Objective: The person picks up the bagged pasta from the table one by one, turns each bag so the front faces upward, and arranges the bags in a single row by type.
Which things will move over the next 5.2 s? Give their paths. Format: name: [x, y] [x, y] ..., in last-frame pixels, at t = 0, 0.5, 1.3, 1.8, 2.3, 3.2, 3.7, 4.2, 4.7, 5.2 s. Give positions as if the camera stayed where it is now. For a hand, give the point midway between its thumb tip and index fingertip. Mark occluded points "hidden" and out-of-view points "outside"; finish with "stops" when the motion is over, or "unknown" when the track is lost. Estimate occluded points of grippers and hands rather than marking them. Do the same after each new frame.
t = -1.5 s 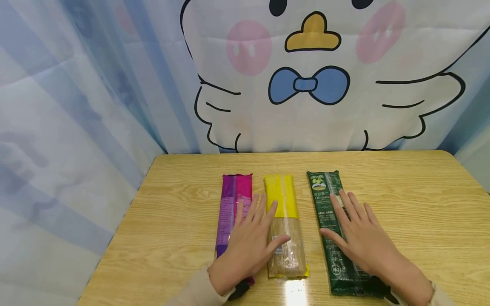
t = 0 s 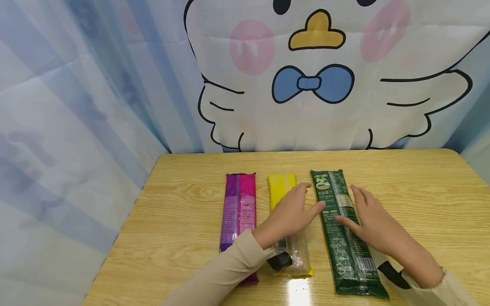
left hand: [318, 192] [321, 194] [325, 201] [326, 202] [326, 203] [328, 205] [333, 200] [339, 198] [333, 196] [333, 193]
right hand: [342, 201] [346, 201] [352, 207] [349, 210] [350, 211] [350, 209] [348, 208] [347, 208] [345, 209] [350, 204]

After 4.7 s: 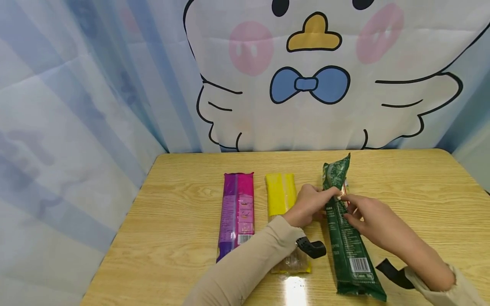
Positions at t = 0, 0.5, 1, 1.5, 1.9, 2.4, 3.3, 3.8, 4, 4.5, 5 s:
green Olivoila pasta bag: [345, 223] [341, 220] [342, 219] [346, 218] [351, 216] [355, 212] [348, 211] [348, 211] [347, 209] [350, 205] [353, 206]
left hand: [330, 195] [330, 192] [333, 190] [334, 184] [340, 186] [338, 188] [341, 190] [336, 188] [334, 185] [337, 182] [339, 184]
right hand: [342, 207] [346, 203] [348, 206] [350, 206] [353, 205] [357, 203] [346, 204] [351, 202] [356, 200] [357, 199] [361, 196]

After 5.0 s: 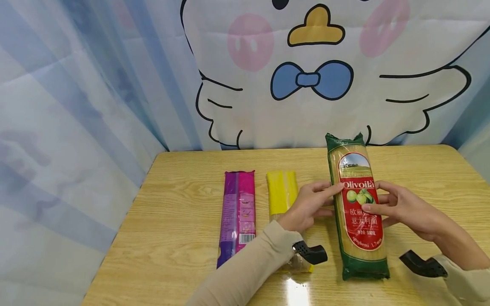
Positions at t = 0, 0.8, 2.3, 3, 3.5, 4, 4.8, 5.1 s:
green Olivoila pasta bag: [357, 205] [354, 203] [360, 213] [360, 217] stops
left hand: [342, 183] [335, 185] [346, 198] [341, 196] [324, 189] [295, 182] [275, 188] [271, 192]
right hand: [364, 194] [365, 193] [369, 202] [371, 203] [367, 200] [346, 195] [320, 196] [315, 198]

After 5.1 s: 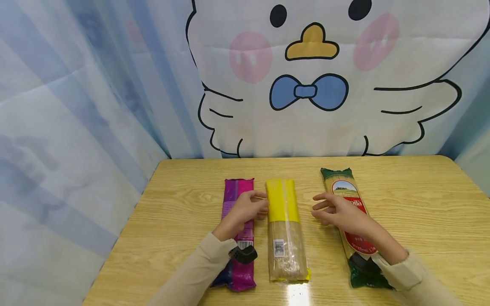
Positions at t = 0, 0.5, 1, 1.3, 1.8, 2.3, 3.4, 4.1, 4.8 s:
yellow and clear pasta bag: [285, 228] [285, 228] [285, 228] [285, 228] [285, 227] [286, 226] [290, 221] [288, 219] [288, 215]
left hand: [270, 198] [269, 201] [272, 204] [274, 206] [274, 208] [275, 205] [287, 195] [285, 195] [281, 188]
right hand: [312, 204] [305, 213] [297, 219] [296, 220] [297, 219] [296, 216] [295, 208] [291, 209] [298, 206]

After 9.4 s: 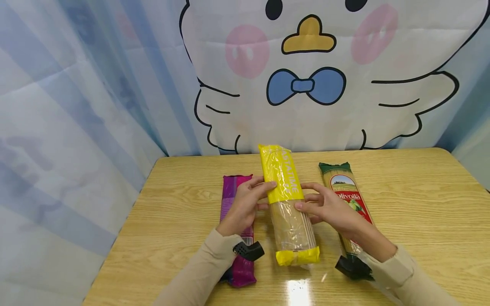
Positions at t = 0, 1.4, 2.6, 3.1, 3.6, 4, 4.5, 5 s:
yellow and clear pasta bag: [288, 204] [288, 204] [293, 210] [294, 213] stops
left hand: [275, 179] [274, 188] [278, 194] [282, 199] [278, 193] [267, 189] [245, 190] [227, 192]
right hand: [298, 193] [298, 192] [300, 198] [302, 201] [306, 200] [297, 198] [279, 200] [261, 209]

